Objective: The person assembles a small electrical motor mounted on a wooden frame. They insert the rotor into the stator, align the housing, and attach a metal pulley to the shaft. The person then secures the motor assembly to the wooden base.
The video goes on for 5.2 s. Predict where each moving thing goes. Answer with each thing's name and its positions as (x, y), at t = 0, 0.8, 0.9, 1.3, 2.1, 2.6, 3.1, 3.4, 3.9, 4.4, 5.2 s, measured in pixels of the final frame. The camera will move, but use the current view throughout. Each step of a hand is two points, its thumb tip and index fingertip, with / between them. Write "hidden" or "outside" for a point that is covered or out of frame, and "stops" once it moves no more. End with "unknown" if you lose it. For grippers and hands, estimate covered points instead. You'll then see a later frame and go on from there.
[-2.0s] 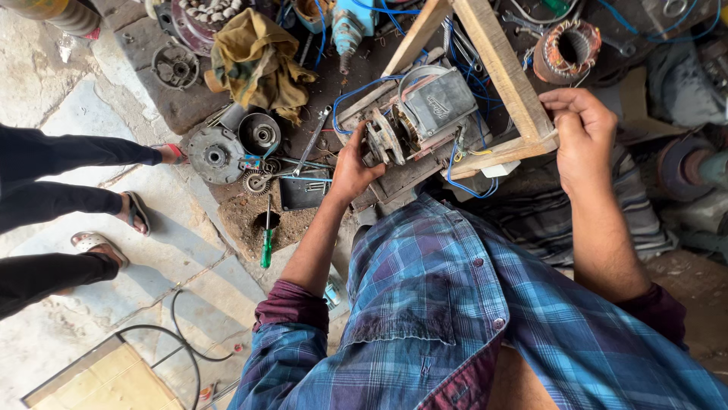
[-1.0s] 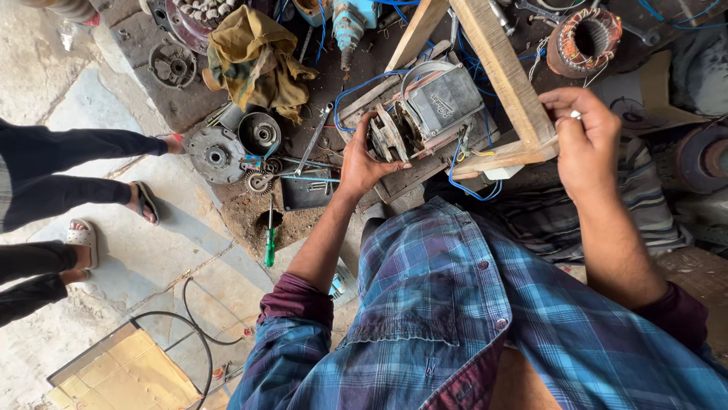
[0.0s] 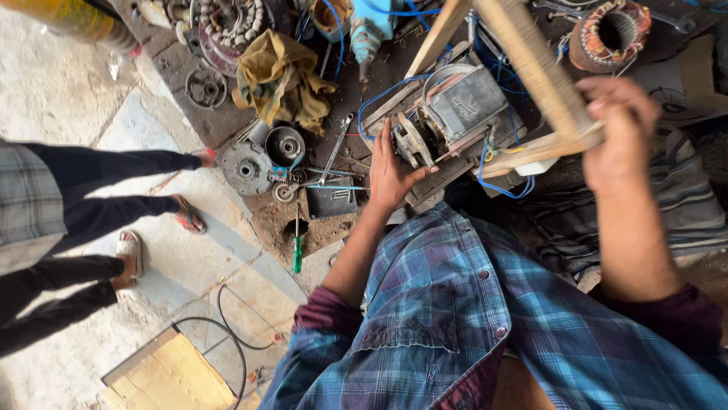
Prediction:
wooden frame with mounted grey motor housing: (469, 105) (468, 103) (467, 101) (453, 109) (452, 112) (455, 108) (476, 97) (464, 108) (469, 77) stops
metal rotor with end cap and long bolts: (412, 141) (446, 125) (451, 126) hidden hidden (418, 130) (425, 131) (396, 161) (375, 193) (366, 203) (373, 204)
left hand: (437, 170)/(386, 116) (482, 140)/(429, 102) (497, 135)/(439, 98) (453, 129)/(439, 116) (450, 156)/(450, 146) (437, 130)/(403, 116) (445, 145)/(408, 124) (402, 173)/(371, 159) (377, 213)/(348, 190) (366, 227)/(335, 198) (372, 227)/(338, 198)
right hand: (600, 109)/(593, 97) (546, 137)/(533, 129) (531, 137)/(528, 130) (489, 148)/(484, 147) (503, 136)/(496, 133) (502, 135)/(496, 135) (537, 145)/(510, 159) (565, 127)/(532, 140) (612, 140)/(591, 132) (417, 200)/(434, 198) (426, 207)/(425, 203)

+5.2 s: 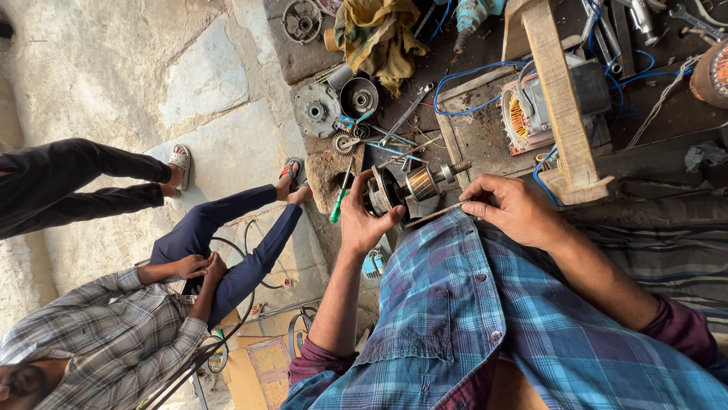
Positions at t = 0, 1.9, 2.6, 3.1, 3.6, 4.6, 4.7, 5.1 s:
metal rotor with end cap and long bolts: (409, 187) (418, 168) (418, 160) (420, 180) (460, 185) (478, 193) (456, 197) (413, 184)
left hand: (402, 209)/(377, 172) (403, 189)/(379, 158) (405, 186)/(385, 151) (415, 206)/(385, 174) (456, 216)/(413, 171) (477, 227)/(421, 184) (457, 225)/(398, 186) (386, 209)/(389, 167)

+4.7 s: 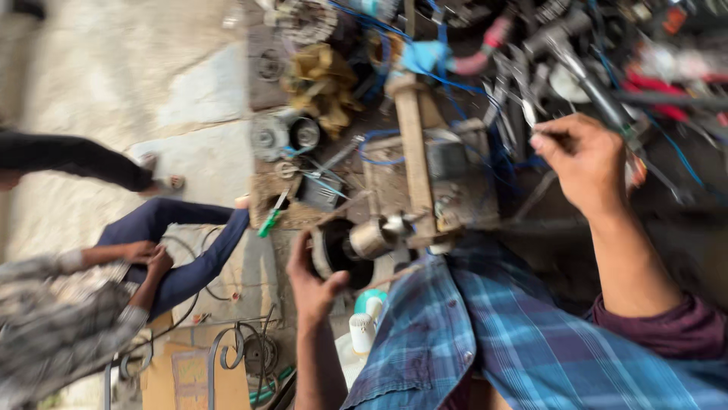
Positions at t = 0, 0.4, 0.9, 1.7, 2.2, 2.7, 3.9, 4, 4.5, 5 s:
metal rotor with end cap and long bolts: (357, 244) (330, 225) (340, 208) (344, 220) (350, 214) (362, 217) (331, 212) (332, 213) (326, 194) (324, 191)
left hand: (344, 270)/(313, 225) (295, 244)/(314, 206) (315, 232)/(316, 190) (320, 243)/(315, 196) (324, 236)/(320, 191) (335, 238)/(332, 190) (320, 229)/(303, 213) (322, 229)/(307, 214) (324, 207)/(303, 186) (325, 201)/(303, 180)
right hand: (533, 145)/(535, 137) (553, 192)/(558, 187) (563, 163)/(563, 163) (409, 203)/(412, 189) (416, 203)/(420, 187) (442, 220)/(436, 206) (570, 192)/(570, 189) (577, 190)/(575, 187) (517, 201)/(506, 197) (490, 206)/(488, 206)

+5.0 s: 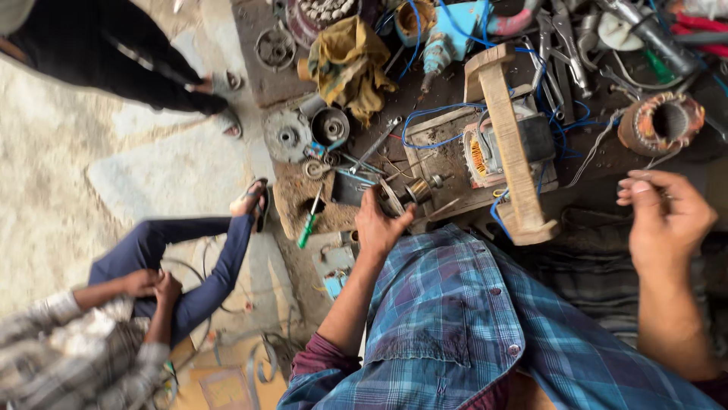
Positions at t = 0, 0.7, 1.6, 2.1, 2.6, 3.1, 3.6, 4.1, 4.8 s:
wooden frame with mounted grey motor housing: (519, 141) (538, 117) (523, 132) (525, 136) (498, 120) (518, 122) stops
metal rotor with end cap and long bolts: (409, 195) (430, 165) (350, 199) (311, 210) (351, 164) (432, 146) (431, 140) (433, 146) (434, 147)
left hand: (415, 205)/(380, 186) (442, 198)/(399, 147) (353, 230)/(329, 187) (314, 241)/(280, 202) (354, 197)/(323, 150) (430, 179)/(399, 123) (427, 173)/(395, 126) (435, 179)/(395, 124) (432, 177)/(399, 120)
right hand: (641, 185)/(636, 186) (578, 177)/(600, 166) (434, 154)/(454, 137) (435, 96)/(462, 91) (421, 150)/(438, 127) (505, 249)/(506, 243) (528, 271)/(530, 265) stops

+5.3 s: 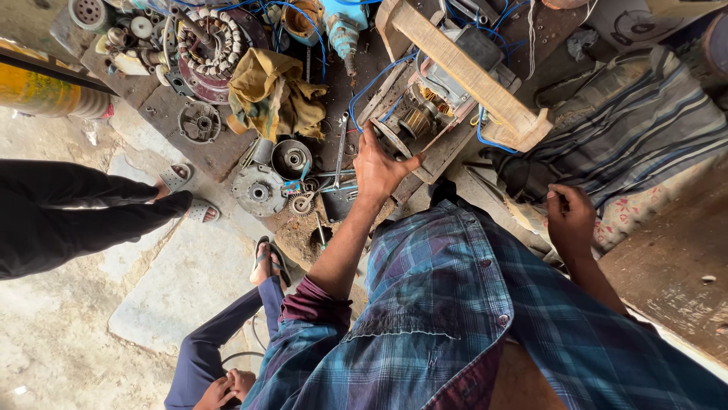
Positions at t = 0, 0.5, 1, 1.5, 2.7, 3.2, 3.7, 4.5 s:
wooden frame with mounted grey motor housing: (462, 68) (462, 68) (462, 68) (462, 68) (462, 68) (481, 67) (495, 78) (481, 61)
metal rotor with end cap and long bolts: (407, 129) (416, 128) (423, 129) (412, 126) (416, 122) (418, 124) (415, 143) hidden
left hand: (423, 157)/(363, 122) (433, 157)/(370, 123) (433, 172)/(378, 106) (413, 169)/(374, 111) (433, 148)/(389, 84) (444, 147)/(386, 107) (430, 132)/(413, 123) (416, 121)/(411, 114)
right hand: (550, 192)/(551, 188) (541, 191)/(543, 187) (529, 185)/(530, 181) (536, 194)/(537, 191) (551, 200)/(553, 195) (541, 115)/(541, 106) (509, 123)/(510, 94) (505, 101)/(503, 80)

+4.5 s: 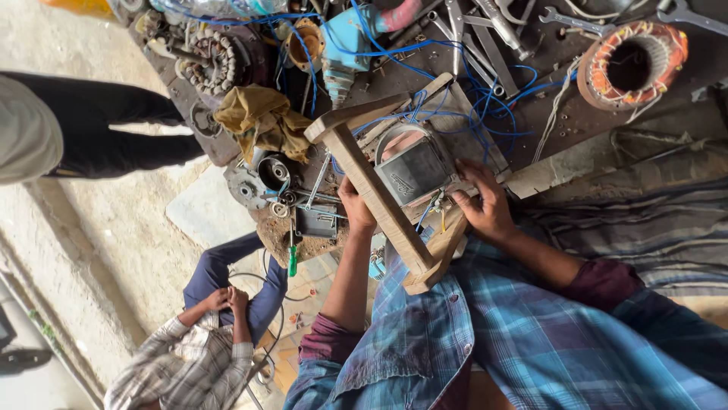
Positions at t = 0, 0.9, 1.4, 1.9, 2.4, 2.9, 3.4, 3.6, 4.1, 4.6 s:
wooden frame with mounted grey motor housing: (412, 173) (414, 121) (414, 136) (415, 140) (412, 124) (414, 131) (409, 153) (414, 156) (406, 153) (406, 155)
left hand: (372, 178)/(370, 168) (363, 162)/(365, 153) (373, 176)/(373, 176) (366, 189)/(369, 190) (373, 168)/(387, 163) (374, 161)/(393, 149) (372, 191)/(371, 180) (368, 195)/(367, 178) (366, 201)/(353, 169) (365, 204)/(354, 171)
right hand: (453, 193)/(460, 166) (445, 163)/(434, 98) (442, 168)/(433, 100) (444, 161)/(437, 102) (440, 160)/(433, 100) (454, 124)/(446, 112) (457, 131)/(453, 124) (460, 131)/(455, 123) (441, 140)/(435, 133) (439, 143)/(434, 129)

